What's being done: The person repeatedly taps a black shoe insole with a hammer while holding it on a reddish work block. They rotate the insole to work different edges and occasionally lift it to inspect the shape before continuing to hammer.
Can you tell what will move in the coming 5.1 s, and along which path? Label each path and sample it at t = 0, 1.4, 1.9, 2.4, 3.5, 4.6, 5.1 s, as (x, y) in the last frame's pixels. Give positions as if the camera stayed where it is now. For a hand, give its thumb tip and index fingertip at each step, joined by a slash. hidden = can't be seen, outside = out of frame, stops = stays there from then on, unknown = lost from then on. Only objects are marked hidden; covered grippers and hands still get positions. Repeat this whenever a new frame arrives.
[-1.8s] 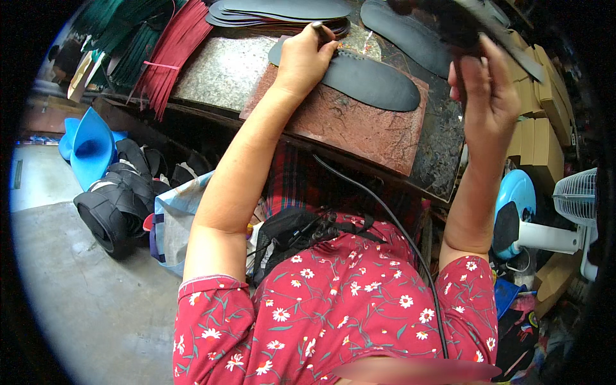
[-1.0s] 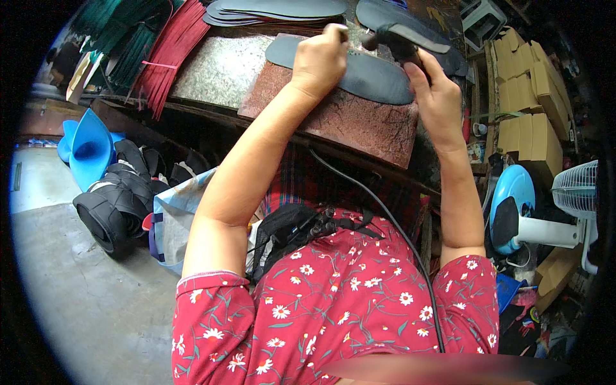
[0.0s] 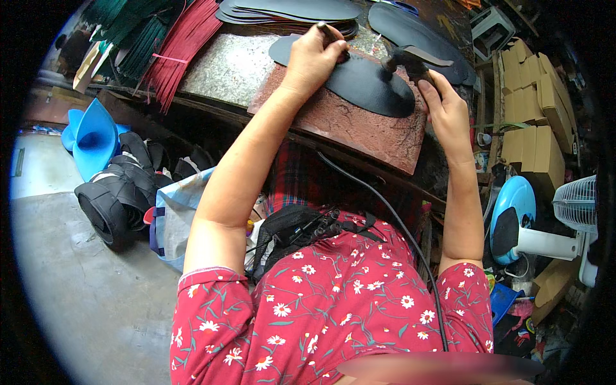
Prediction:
cobbler's hammer: (416, 67) (456, 38) (415, 66) (452, 17) hidden (457, 119) (457, 119)
metal hole punch: (330, 37) (337, 36) (313, 33) (321, 31) (329, 46) (295, 24) (264, 31)
black shoe insole: (346, 77) (346, 77) (346, 77) (346, 77) (306, 24) (292, 4) (292, 4)
black shoe insole: (419, 37) (419, 37) (419, 37) (419, 37) (419, 37) (445, 15) (335, 72)
left hand: (343, 42)/(339, 40) (350, 48)/(341, 40) (324, 34)/(321, 35) (335, 39)/(326, 35) (347, 41)/(342, 35) (317, 22)/(309, 23) (279, 22)/(273, 24)
right hand: (419, 80)/(421, 72) (442, 56)/(444, 30) (419, 81)/(423, 69) (453, 43)/(443, 18) (355, 45)/(333, 18) (439, 41)/(448, 25) (374, 111)/(366, 87)

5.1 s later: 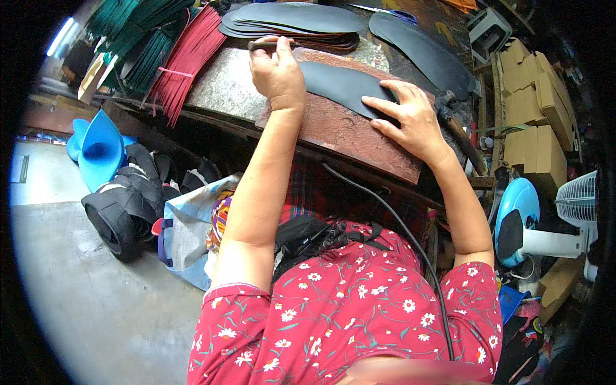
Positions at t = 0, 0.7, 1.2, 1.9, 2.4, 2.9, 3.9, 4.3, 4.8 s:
cobbler's hammer: (456, 127) (456, 127) (456, 127) (456, 123) (444, 21) (395, 47) (356, 34) (405, 37) (377, 68)
metal hole punch: (268, 45) (267, 46) (272, 54) (294, 47) (307, 44) (296, 47) (332, 48) (304, 48) (298, 44)
black shoe insole: (339, 87) (322, 77) (329, 85) (338, 85) stops
left hand: (282, 36)/(277, 38) (283, 40)/(281, 40) (284, 49)/(284, 49) (308, 51)/(304, 50) (321, 50)/(312, 44) (310, 46)/(307, 45) (336, 57)/(328, 49) (315, 47)/(313, 46) (314, 43)/(311, 43)
right hand: (377, 122)/(369, 99) (341, 97)/(331, 73) (351, 92)/(343, 55) (452, 133)/(462, 116) (448, 54)/(443, 28) (406, 64)/(412, 47) (385, 51)/(389, 29) (419, 59)/(422, 38) (387, 79)/(393, 67)

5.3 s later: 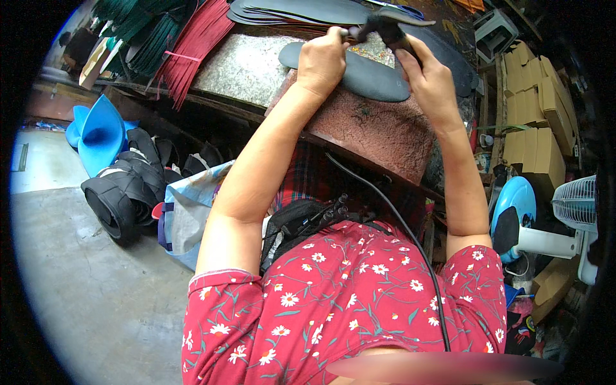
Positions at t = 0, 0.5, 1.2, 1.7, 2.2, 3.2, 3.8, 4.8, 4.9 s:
cobbler's hammer: (395, 36) (423, 29) (397, 69) (396, 72) (454, 30) (401, 56) (392, 61) (377, 35) (380, 38)
metal hole punch: (344, 36) (337, 36) (274, 26) (316, 31) (345, 44) (326, 39) (310, 33) (291, 35) (296, 36)
left hand: (347, 45)/(342, 36) (349, 43)/(340, 38) (289, 21)/(287, 20) (330, 35)/(327, 33) (349, 52)/(345, 45) (339, 42)/(333, 40) (326, 31)/(322, 30) (303, 34)/(300, 34) (309, 34)/(307, 33)
right hand: (397, 51)/(403, 36) (416, 52)/(422, 26) (401, 83)/(405, 76) (403, 86)/(407, 77) (449, 52)/(452, 24) (407, 69)/(411, 57) (397, 73)/(404, 64) (380, 47)/(384, 37) (384, 48)/(389, 38)

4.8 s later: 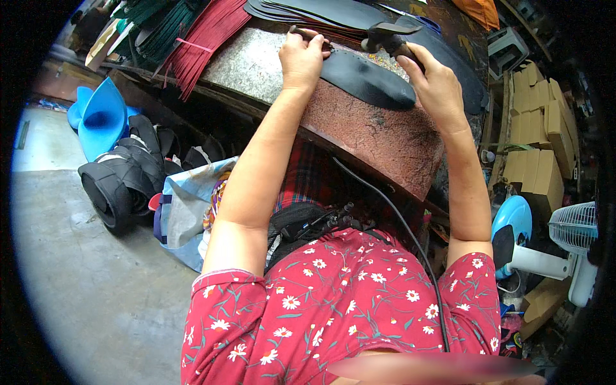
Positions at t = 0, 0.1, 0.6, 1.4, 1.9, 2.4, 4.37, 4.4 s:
cobbler's hammer: (397, 45) (399, 48) (416, 50) (450, 43) (442, 57) (405, 53) (406, 48) (409, 49)
metal hole punch: (308, 35) (314, 36) (317, 35) (335, 38) (339, 39) (354, 42) (360, 45) (361, 44)
left hand: (321, 35)/(318, 34) (327, 36)/(325, 35) (330, 35)/(328, 34) (349, 44)/(343, 39) (352, 43)/(348, 41) (361, 49)/(355, 44) stops
right hand: (399, 58)/(402, 48) (403, 59)/(407, 49) (414, 65)/(421, 52) (455, 70)/(459, 50) (448, 81)/(453, 64) (410, 69)/(416, 58) (427, 61)/(431, 43) (415, 63)/(420, 48)

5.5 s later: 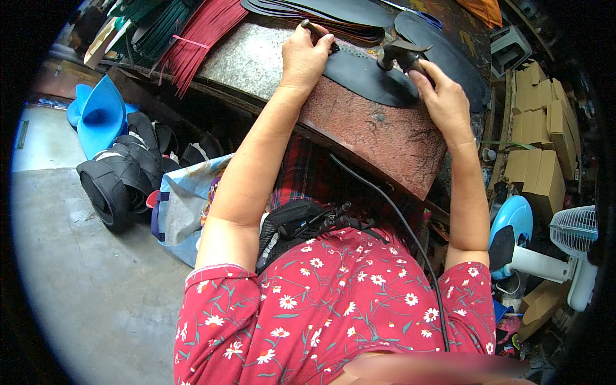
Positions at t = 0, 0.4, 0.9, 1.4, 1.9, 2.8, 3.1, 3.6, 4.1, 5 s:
cobbler's hammer: (408, 61) (397, 40) (447, 34) (469, 39) (407, 58) (443, 26) (404, 54) (416, 25) outside (477, 146)
metal hole punch: (317, 32) (351, 37) (350, 35) (345, 34) (308, 27) (327, 31) (327, 31) (306, 31) (315, 31) (337, 41)
left hand: (329, 35)/(324, 34) (353, 46)/(349, 39) (357, 47)/(347, 39) (355, 42)/(348, 37) (323, 28)/(320, 28) (341, 37)/(334, 32) (341, 33)/(336, 32) (321, 31)/(318, 31) (331, 35)/(321, 34) (352, 37)/(350, 32)
right hand: (413, 72)/(419, 63) (398, 55)/(404, 42) (430, 46)/(433, 25) (458, 56)/(460, 30) (409, 70)/(415, 64) (441, 48)/(442, 27) (400, 64)/(409, 53) (419, 48)/(424, 34) (434, 26)/(434, 0) (375, 96)/(373, 61)

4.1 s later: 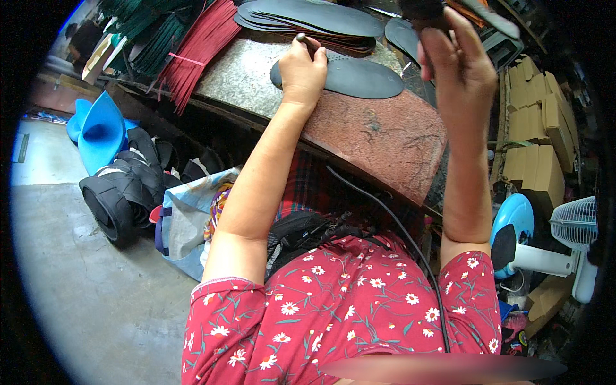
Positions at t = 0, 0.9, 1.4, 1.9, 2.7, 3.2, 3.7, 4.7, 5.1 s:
cobbler's hammer: (425, 13) (471, 150) (471, 150) (471, 150) (471, 150) (471, 150) (471, 150) (394, 52) (426, 45)
metal hole punch: (307, 44) (328, 54) (313, 49) (305, 42) (305, 39) (302, 40) (306, 41) (346, 44) (327, 43)
black shoe insole: (339, 75) (351, 78) (306, 12) stops
black shoe insole: (406, 40) (406, 40) (406, 40) (434, 51) (358, 84) (353, 85) (361, 88) stops
left hand: (323, 48)/(314, 47) (343, 49)/(341, 45) (333, 43)/(327, 39) (321, 48)/(313, 45) (322, 40)/(314, 39) (322, 40)/(314, 40) (323, 42)/(315, 40) (349, 49)/(339, 44) (339, 48)/(331, 44)
right hand: (421, 35)/(420, 8) (369, 107)/(365, 72) (327, 36)/(328, 12) (436, 88)/(445, 64) (371, 113)/(371, 85) (368, 106)/(366, 81) (408, 89)/(407, 65) (392, 65)/(399, 50) (425, 68)/(430, 49)

